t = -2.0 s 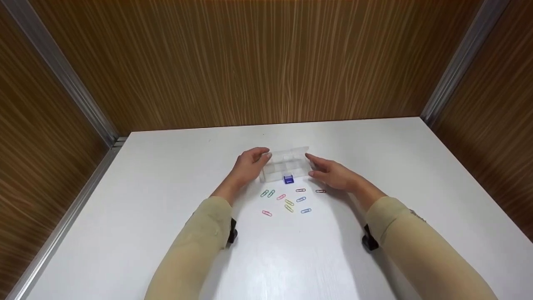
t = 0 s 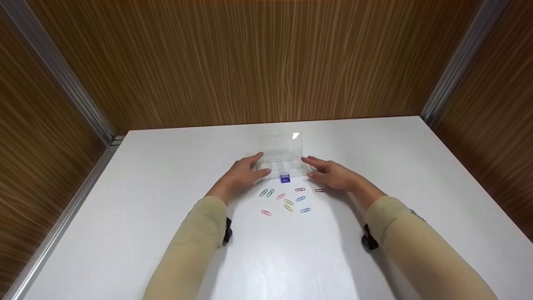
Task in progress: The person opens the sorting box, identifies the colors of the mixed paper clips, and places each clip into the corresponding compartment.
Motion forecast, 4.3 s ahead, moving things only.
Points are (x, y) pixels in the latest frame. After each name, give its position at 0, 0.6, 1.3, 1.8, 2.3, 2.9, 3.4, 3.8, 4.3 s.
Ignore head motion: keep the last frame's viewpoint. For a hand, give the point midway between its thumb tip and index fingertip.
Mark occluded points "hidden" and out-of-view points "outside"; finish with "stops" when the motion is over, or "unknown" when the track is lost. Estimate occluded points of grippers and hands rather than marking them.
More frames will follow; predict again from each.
dark red paper clip: (320, 190) (320, 190) (320, 190) (320, 190) (320, 189) (320, 192) (320, 192) (320, 191) (311, 165)

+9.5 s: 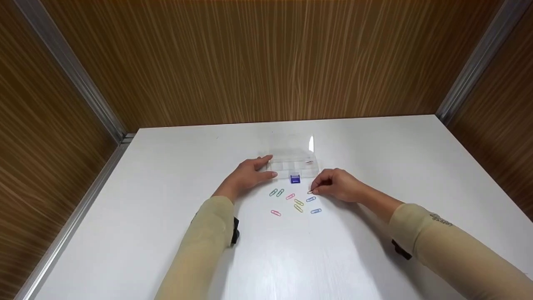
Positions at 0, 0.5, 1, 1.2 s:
dark red paper clip: (311, 192) (311, 191) (314, 179) (314, 168)
right hand: (317, 189) (319, 189) (321, 178) (322, 168)

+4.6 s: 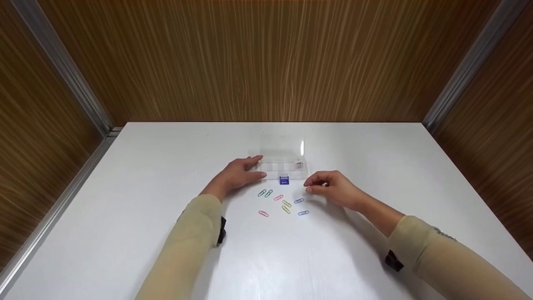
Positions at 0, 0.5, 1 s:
right hand: (310, 187) (308, 193) (306, 197)

